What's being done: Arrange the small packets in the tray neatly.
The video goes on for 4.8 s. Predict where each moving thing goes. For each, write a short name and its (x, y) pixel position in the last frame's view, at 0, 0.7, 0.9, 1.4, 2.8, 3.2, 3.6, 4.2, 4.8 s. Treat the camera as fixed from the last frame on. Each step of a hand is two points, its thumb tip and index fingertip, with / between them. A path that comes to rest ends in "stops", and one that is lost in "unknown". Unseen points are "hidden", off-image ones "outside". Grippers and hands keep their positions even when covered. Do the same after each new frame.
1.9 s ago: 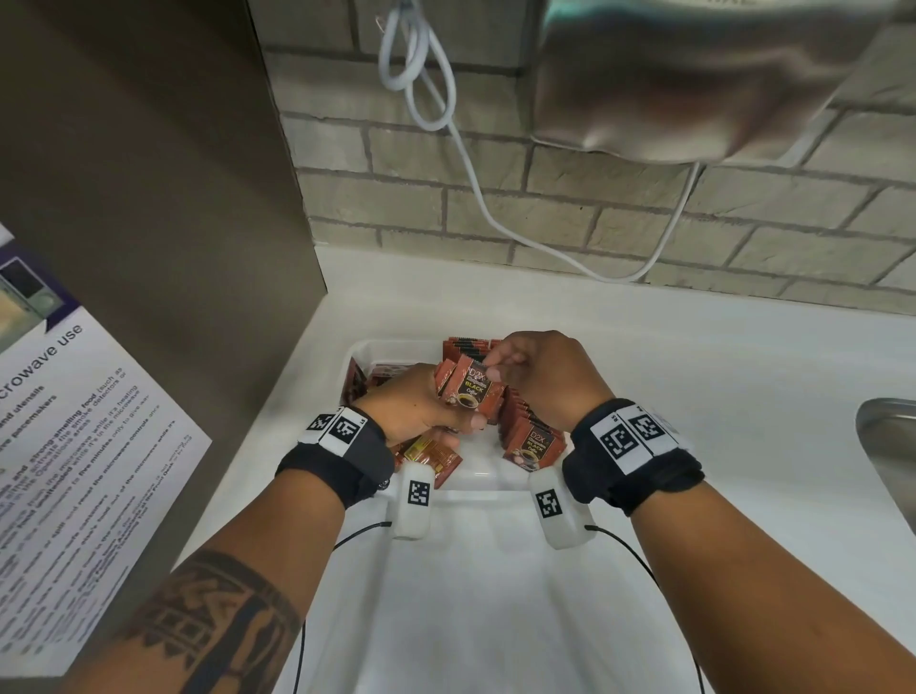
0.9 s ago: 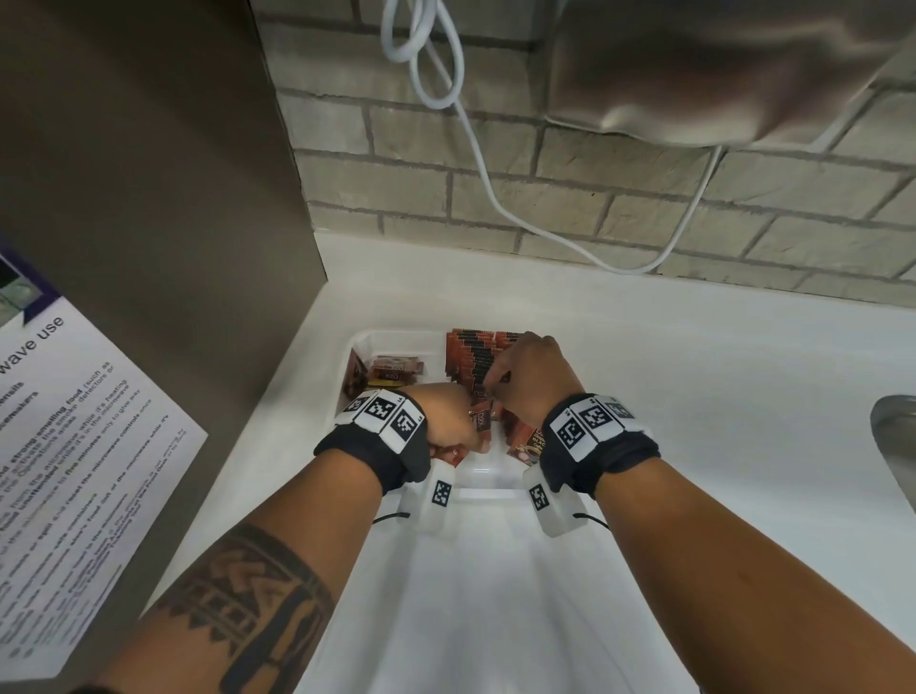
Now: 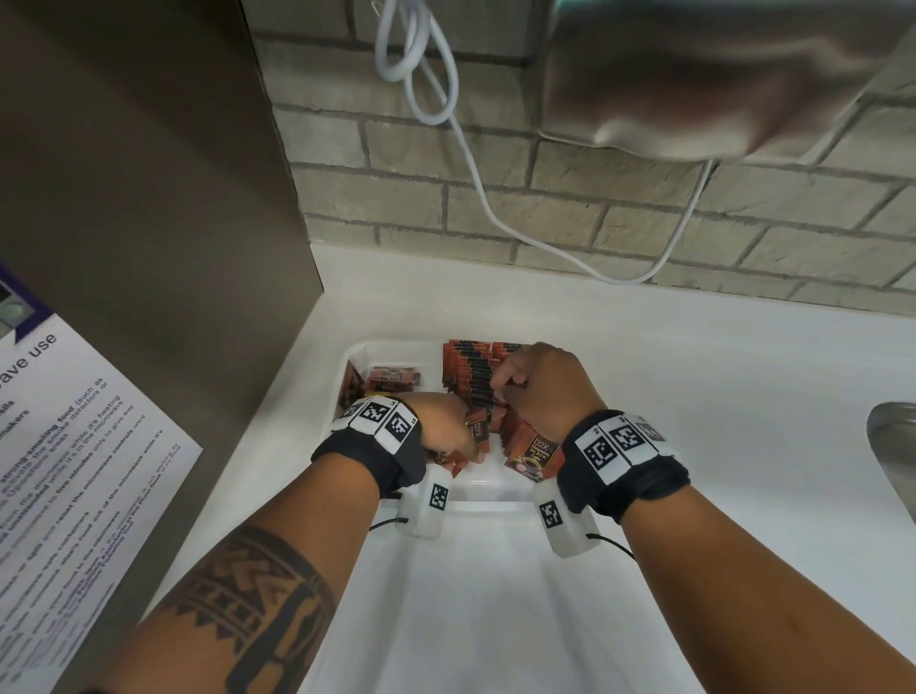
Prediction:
small bunch of red coffee packets: (452, 459) (462, 386) (458, 381) (446, 389) (452, 464) (456, 463) (465, 393) (433, 410) (446, 472)
red coffee packet: hidden (474, 392) (472, 389) (483, 396) (487, 421) (488, 420) hidden hidden hidden
red coffee packet: hidden hidden hidden hidden hidden hidden (475, 396) (486, 394) (480, 422)
left hand: (481, 459)/(461, 457) (494, 421)/(502, 397) (496, 417)/(503, 390) (475, 433)/(476, 412) (485, 460)/(467, 462) (471, 469)/(465, 470) (497, 427)/(502, 412) (454, 446)/(440, 444) (483, 465)/(467, 460)
right hand: (509, 386)/(492, 392) (500, 375)/(494, 378) (489, 379)/(493, 374) (499, 359)/(495, 363) (492, 407)/(479, 392) (505, 379)/(491, 374) (493, 390)/(497, 387) (513, 371)/(504, 376) (496, 407)/(489, 413)

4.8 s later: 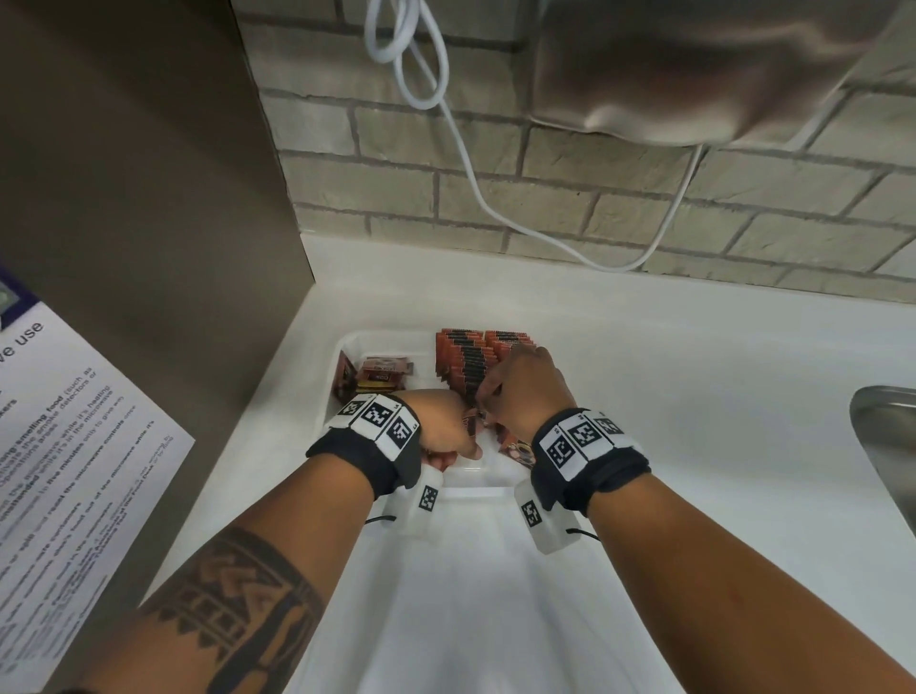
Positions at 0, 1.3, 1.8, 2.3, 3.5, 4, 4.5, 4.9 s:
red coffee packet: hidden (473, 375) (472, 408) (482, 410) (480, 407) (471, 413) (472, 418) (485, 420)
left hand: (477, 452)/(461, 447) (494, 417)/(503, 402) (470, 428)/(430, 427) (437, 408)/(434, 377) (441, 406)/(434, 414) (448, 430)/(442, 428) (457, 420)/(435, 425) (465, 447)/(454, 454)
right hand: (489, 394)/(483, 401) (498, 363)/(495, 365) (496, 396)/(486, 404) (505, 388)/(493, 400) (514, 391)/(503, 396) (499, 406)/(483, 415) (492, 403)/(482, 389) (509, 403)/(495, 399)

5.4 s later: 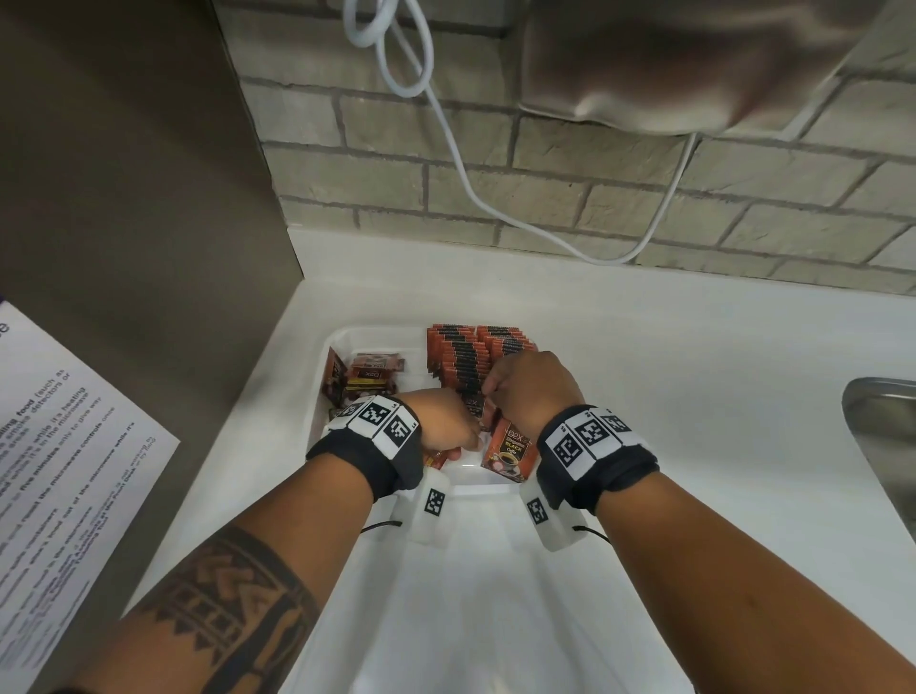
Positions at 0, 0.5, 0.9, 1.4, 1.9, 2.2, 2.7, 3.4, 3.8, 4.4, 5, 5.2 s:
red coffee packet: (482, 414) (486, 413) (489, 414) hidden hidden hidden (462, 430) stops
bunch of orange and red packets: (439, 458) (439, 458) (439, 458) hidden hidden hidden hidden (394, 474) (399, 471) (387, 468) (361, 399) (397, 383)
left hand: (478, 444)/(465, 454) (474, 442)/(465, 454) (475, 439)/(468, 450) (505, 470)/(515, 468) (509, 473)/(505, 468) (509, 473)/(498, 469) (487, 448)/(476, 457) (406, 441)/(417, 404) (407, 439)/(418, 412) (387, 456)/(392, 426) (385, 382)/(381, 366) (413, 364)/(418, 351)
right hand: (498, 395)/(481, 400) (527, 384)/(510, 392) (534, 416)/(527, 419) (546, 422)/(542, 415) (539, 426)/(533, 418) (537, 429)/(531, 417) (541, 423)/(539, 412) (442, 460)/(450, 473) (449, 468)/(454, 483) (442, 452)/(451, 459) (487, 388)/(465, 396) (481, 371)/(473, 386)

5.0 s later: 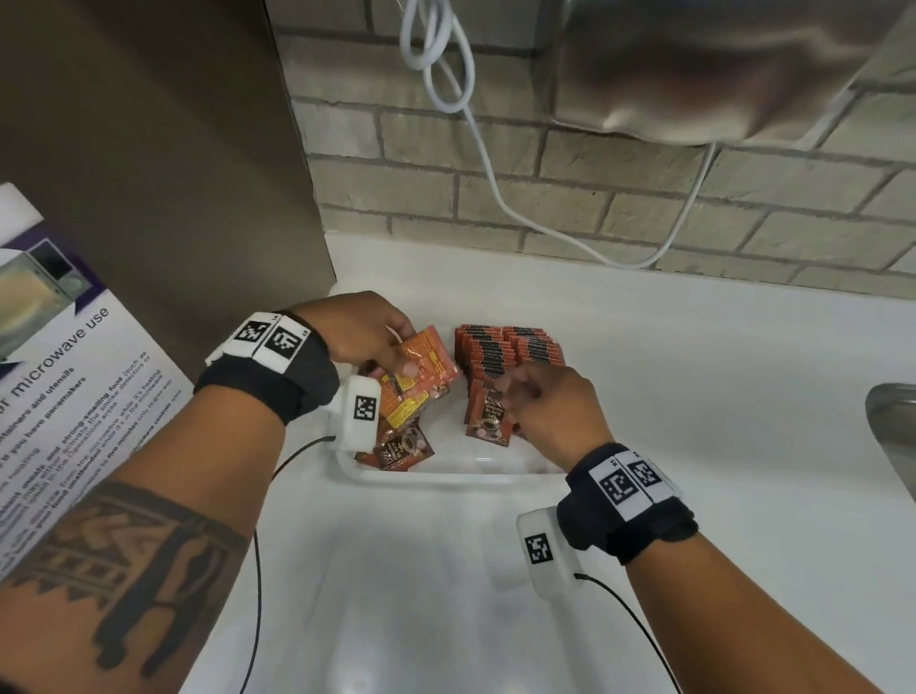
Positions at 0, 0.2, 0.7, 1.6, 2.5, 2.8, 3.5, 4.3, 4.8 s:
bunch of orange and red packets: (415, 376) (448, 361) (507, 380) (470, 360) (467, 350) (472, 353) (470, 340) stops
left hand: (421, 373)/(417, 359) (449, 356)/(451, 346) (519, 371)/(516, 347) (475, 360)/(476, 340) (475, 357)/(469, 328) (495, 354)/(481, 329) (476, 338)/(481, 326) (496, 367)/(493, 346) (508, 377)/(500, 342)
right hand: (517, 381)/(496, 388) (512, 363)/(504, 378) (520, 373)/(509, 362) (520, 377)/(503, 373) (522, 397)/(502, 368) (497, 371)/(507, 350) (498, 389)/(491, 371) (519, 341)/(526, 317) (499, 405)/(485, 362)

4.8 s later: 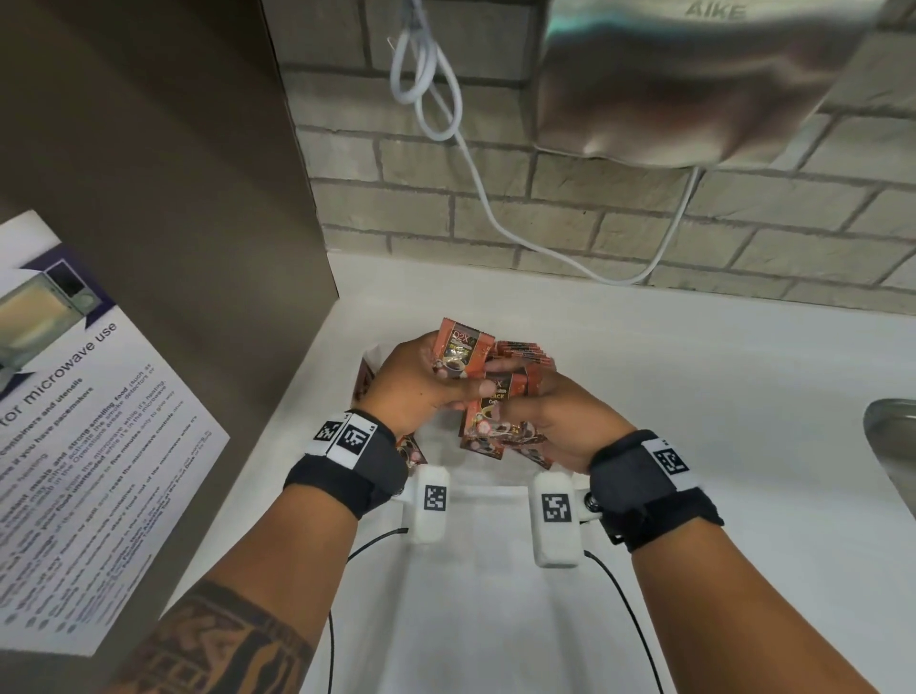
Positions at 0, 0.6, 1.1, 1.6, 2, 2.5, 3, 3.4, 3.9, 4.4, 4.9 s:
bunch of orange and red packets: (464, 358) (516, 364) (503, 370) (496, 356) (481, 359) (459, 351) (445, 419) (460, 465) (464, 466) (466, 466) (464, 447)
red coffee packet: hidden hidden hidden hidden hidden (493, 357) (485, 430) (494, 427) stops
left hand: (496, 390)/(490, 356) (521, 402)/(498, 354) (511, 404)/(537, 329) (509, 345)/(528, 323) (509, 357)/(513, 344) (504, 383)/(503, 347) (461, 442)/(437, 445) (492, 463)/(464, 467) (499, 457)/(471, 464) (497, 461)/(472, 469) (489, 443)/(484, 437)
right hand: (487, 417)/(475, 376) (491, 369)/(483, 360) (486, 368)/(479, 366) (489, 358)/(478, 335) (511, 340)/(516, 327) (503, 335)/(502, 331) (494, 408)/(495, 415) (498, 411)/(490, 415) (499, 415)/(496, 395) (506, 409)/(503, 389) (547, 403)/(537, 402)

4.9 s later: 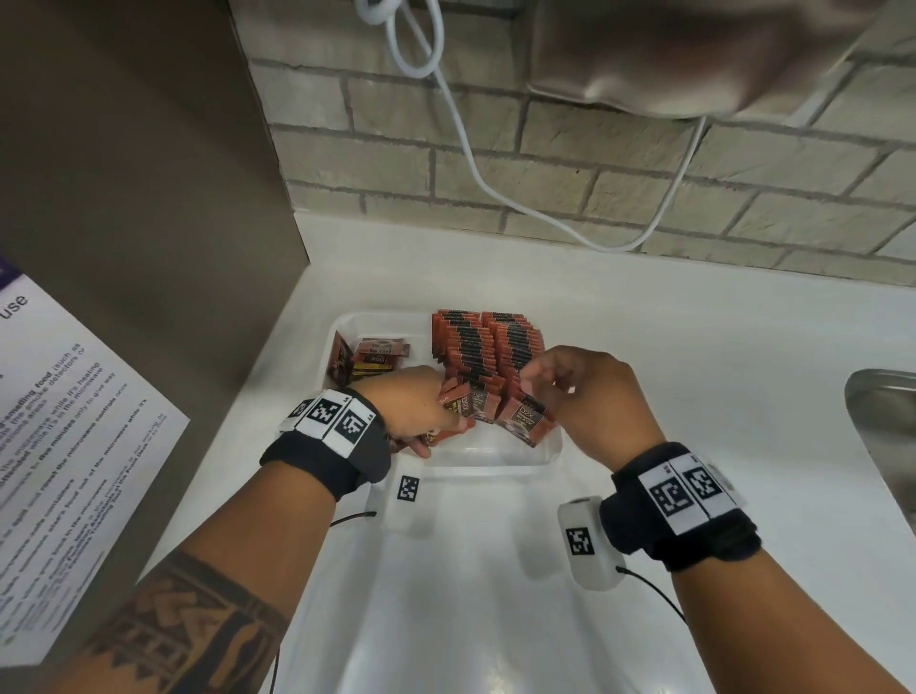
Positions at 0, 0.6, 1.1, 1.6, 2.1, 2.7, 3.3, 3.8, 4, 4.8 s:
bunch of orange and red packets: (447, 426) (442, 415) (427, 395) (345, 340) (318, 309) (337, 325) (348, 312) hidden hidden hidden
red coffee packet: hidden hidden hidden hidden hidden hidden (362, 314) (396, 298) (396, 313) (402, 328)
left hand: (473, 422)/(469, 416) (468, 435)/(470, 423) (446, 420)/(448, 408) (349, 362)/(360, 357) (315, 327)/(338, 324) (336, 344)/(356, 341) (386, 332)/(391, 323) (387, 359)/(370, 370) (391, 374)/(386, 370) (394, 364)/(403, 355)
right hand: (535, 380)/(525, 380) (468, 414)/(473, 405) (459, 390)/(458, 385) (381, 359)/(381, 351) (340, 371)/(361, 370) (359, 396)/(371, 381) (374, 300)/(374, 300) (416, 281)/(418, 285) (414, 291)/(421, 295) (416, 310)/(416, 318)

